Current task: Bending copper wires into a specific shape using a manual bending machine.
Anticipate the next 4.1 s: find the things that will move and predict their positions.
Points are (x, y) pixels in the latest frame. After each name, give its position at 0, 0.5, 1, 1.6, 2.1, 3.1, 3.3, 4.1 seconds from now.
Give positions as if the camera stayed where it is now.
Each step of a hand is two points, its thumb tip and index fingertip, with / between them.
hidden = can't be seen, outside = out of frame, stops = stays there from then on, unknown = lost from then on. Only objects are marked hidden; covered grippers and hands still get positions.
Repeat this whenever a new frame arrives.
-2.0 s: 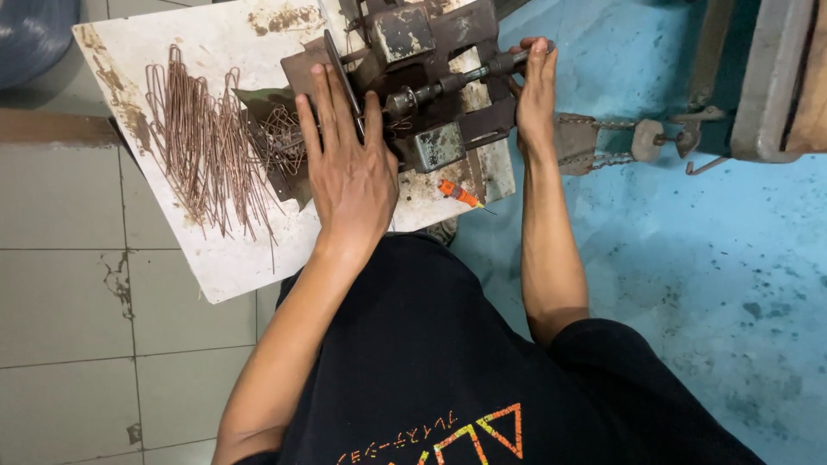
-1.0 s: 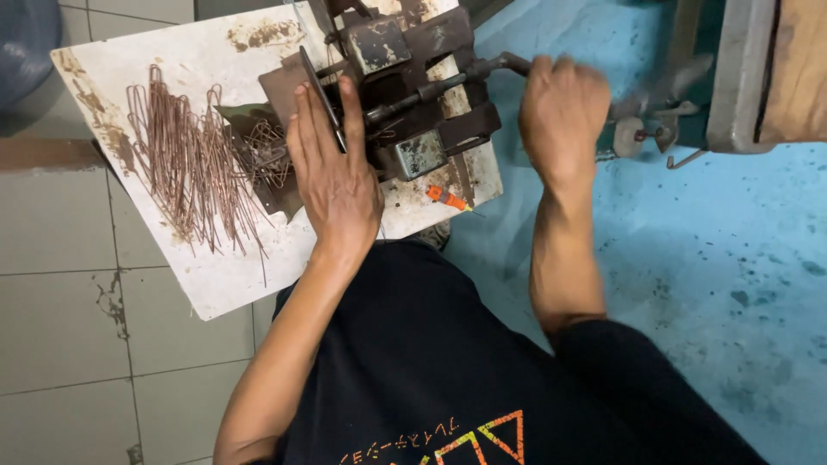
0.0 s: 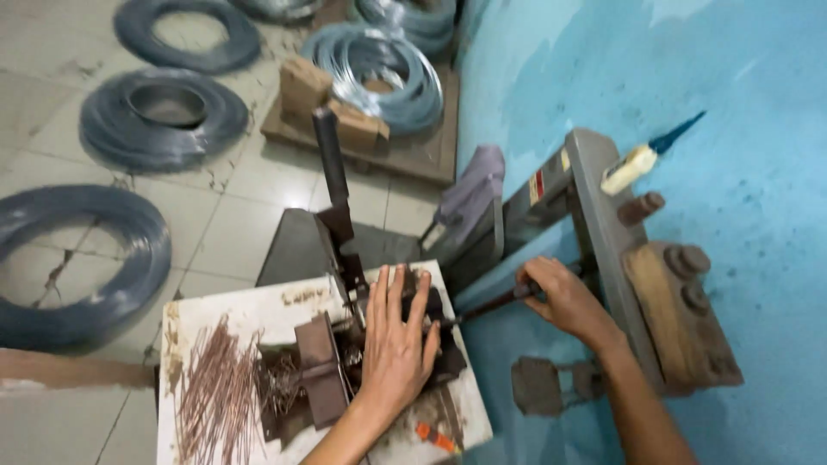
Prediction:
metal crank handle with shaft: (476, 311) (469, 313) (460, 304) (462, 317) (462, 313) (463, 310) (458, 316) (461, 307)
hinged metal lever with black grip: (339, 207) (341, 213) (410, 377) (402, 381) stops
left hand: (435, 324)/(427, 275) (366, 141)/(337, 138) (472, 437)/(461, 451) (465, 454)/(451, 456) (467, 448)/(450, 459) (470, 449)/(456, 455) (468, 445)/(456, 451) (466, 435)/(446, 461)
right hand: (521, 302)/(524, 289) (509, 261)/(522, 268) (464, 226)/(464, 222) (486, 386)/(486, 380) (475, 230)/(477, 229) (459, 234)/(458, 227) (442, 298)/(443, 300) (453, 231)/(450, 222)

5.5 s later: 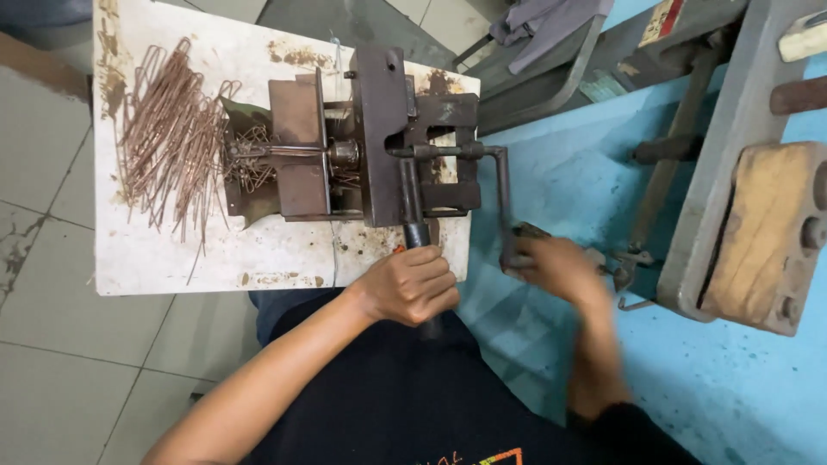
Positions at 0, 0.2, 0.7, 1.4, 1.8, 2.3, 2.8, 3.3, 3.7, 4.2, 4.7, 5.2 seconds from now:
metal crank handle with shaft: (500, 155) (502, 152) (490, 144) (490, 138) (494, 151) (488, 136) (516, 133) (494, 149) stops
hinged metal lever with black grip: (410, 198) (410, 198) (406, 197) (432, 185) (470, 94) outside stops
U-shaped copper wire: hidden hidden hidden hidden hidden hidden hidden hidden hidden hidden (158, 114) (247, 162)
left hand: (460, 290)/(446, 290) (461, 291)/(445, 292) (461, 286)/(446, 288) (487, 258)/(447, 289) (534, 117)/(483, 164) (463, 167)/(485, 133) (460, 210)/(472, 195) (267, 232)/(273, 214) (195, 174)/(187, 157) (222, 135)/(223, 122) (105, 105)/(111, 93) (230, 193)/(235, 187)
right hand: (521, 262)/(523, 254) (606, 184)/(613, 187) (489, 65)/(499, 44) (497, 148)/(479, 125) (501, 126)/(485, 118) (507, 119)/(487, 113) (523, 130)/(526, 116) (356, 178)/(366, 178) (352, 175)/(332, 140) (354, 167)/(334, 132) (353, 168)/(341, 131) (552, 196)/(534, 196)

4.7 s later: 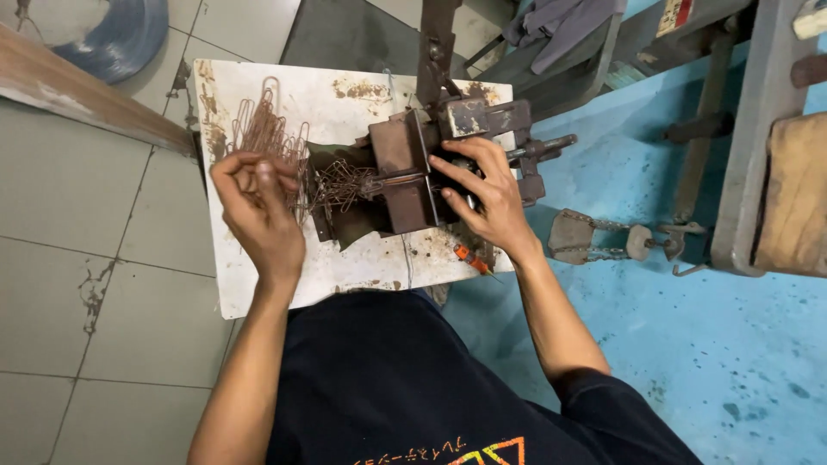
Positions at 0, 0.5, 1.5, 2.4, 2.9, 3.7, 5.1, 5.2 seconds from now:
metal crank handle with shaft: (549, 146) (549, 146) (549, 146) (549, 146) (549, 146) (549, 146) (573, 172) (564, 167)
U-shaped copper wire: (297, 168) (366, 196) (385, 175) (418, 172) (410, 174) (423, 174) hidden hidden
left hand: (262, 167)/(264, 157) (358, 223)/(357, 217) (372, 214)/(372, 212) (402, 187)/(406, 169) (395, 185)/(398, 179) (409, 204)/(425, 179) (413, 202)/(435, 157) (395, 207)/(434, 151)
right hand: (443, 189)/(431, 159) (601, 188)/(583, 190) (537, 198)/(520, 193) (435, 172)/(441, 180) (428, 175)/(437, 181) (425, 172)/(427, 166) (559, 179)/(576, 162) (572, 166)/(583, 150)

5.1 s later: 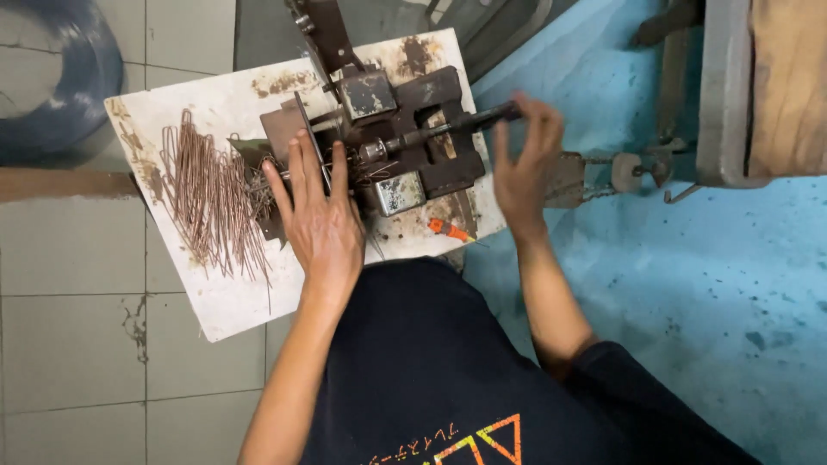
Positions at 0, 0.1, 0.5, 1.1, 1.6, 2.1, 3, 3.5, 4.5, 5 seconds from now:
metal crank handle with shaft: (498, 114) (499, 107) (488, 109) (485, 109) (492, 110) (493, 107) (500, 109) (499, 105) (480, 108) (491, 101)
hinged metal lever with black grip: (310, 26) (310, 26) (310, 26) (310, 26) (310, 26) (310, 26) (310, 26) outside (402, 179) (409, 180)
left hand: (329, 190)/(335, 137) (317, 199)/(332, 130) (315, 202)/(334, 134) (318, 204)/(336, 139) (317, 195)/(314, 130) (318, 190)/(315, 132) (364, 44)/outside outside (477, 254)/(464, 257) (476, 257)/(463, 259)
right hand: (494, 123)/(511, 97) (513, 102)/(528, 78) (503, 98)/(488, 98) (502, 101)/(488, 101) (486, 143)/(487, 120) (525, 134)/(535, 132) (595, 137)/(603, 115) (576, 101)/(594, 99) (477, 126)/(476, 119) outside

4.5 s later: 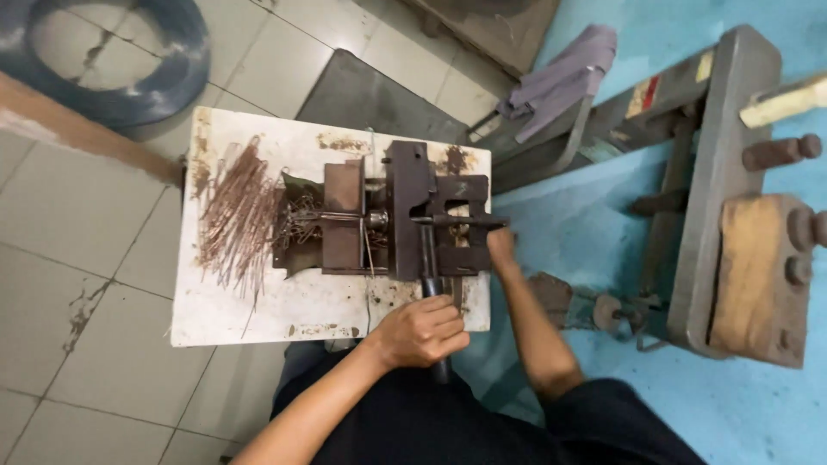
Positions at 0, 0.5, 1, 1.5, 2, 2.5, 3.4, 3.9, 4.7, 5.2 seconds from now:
left hand: (473, 335)/(457, 337) (470, 339)/(455, 340) (467, 338)/(456, 340) (468, 326)/(448, 345) (469, 336)/(443, 351) (468, 327)/(442, 344) (467, 334)/(448, 342) (476, 337)/(450, 344) (469, 327)/(448, 344) (471, 337)/(460, 340)
right hand: (487, 235)/(488, 230) (590, 162)/(598, 170) (495, 299)/(501, 299) (569, 156)/(571, 150) (507, 322)/(504, 317) (541, 130)/(534, 124) (551, 148)/(557, 148) (505, 317)/(505, 314) (495, 162)/(492, 164) (474, 271)/(478, 259)

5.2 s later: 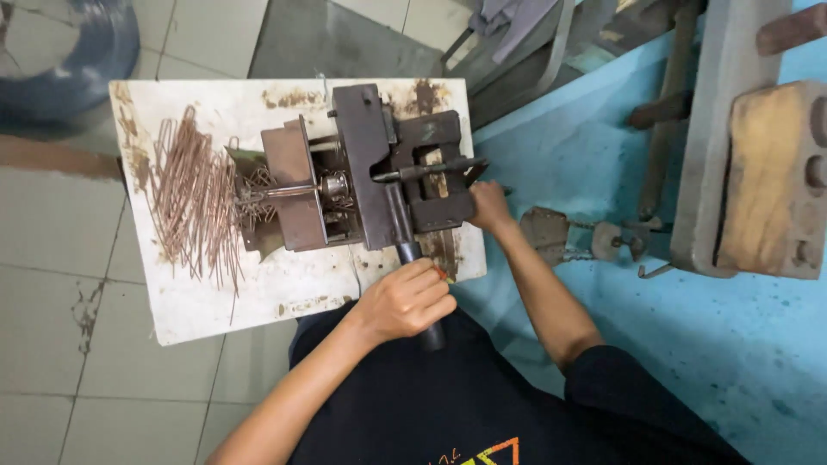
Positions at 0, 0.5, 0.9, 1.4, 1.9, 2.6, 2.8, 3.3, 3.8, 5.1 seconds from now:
hinged metal lever with black grip: (398, 214) (405, 172) (367, 40) outside stops
U-shaped copper wire: (295, 190) (295, 190) (295, 190) (295, 190) (295, 190) (270, 197) hidden hidden hidden hidden
U-shaped copper wire: hidden hidden hidden hidden hidden hidden hidden hidden (222, 168) (322, 206)
left hand: (453, 297)/(444, 299) (461, 243)/(414, 279) (496, 155)/(490, 127) (470, 208)/(471, 166) (401, 271)/(408, 249) (213, 201)/(212, 189) (211, 173)/(209, 162) (235, 166)/(232, 160) (219, 160)/(220, 156) (285, 202)/(301, 197)
right hand: (464, 214)/(467, 200) (476, 157)/(462, 151) (474, 147)/(463, 153) (504, 135)/(496, 137) (420, 162)/(417, 139) (278, 205)/(264, 183) (279, 204)/(266, 182) (274, 207)/(265, 183) (272, 208)/(266, 183) (329, 214)/(323, 193)

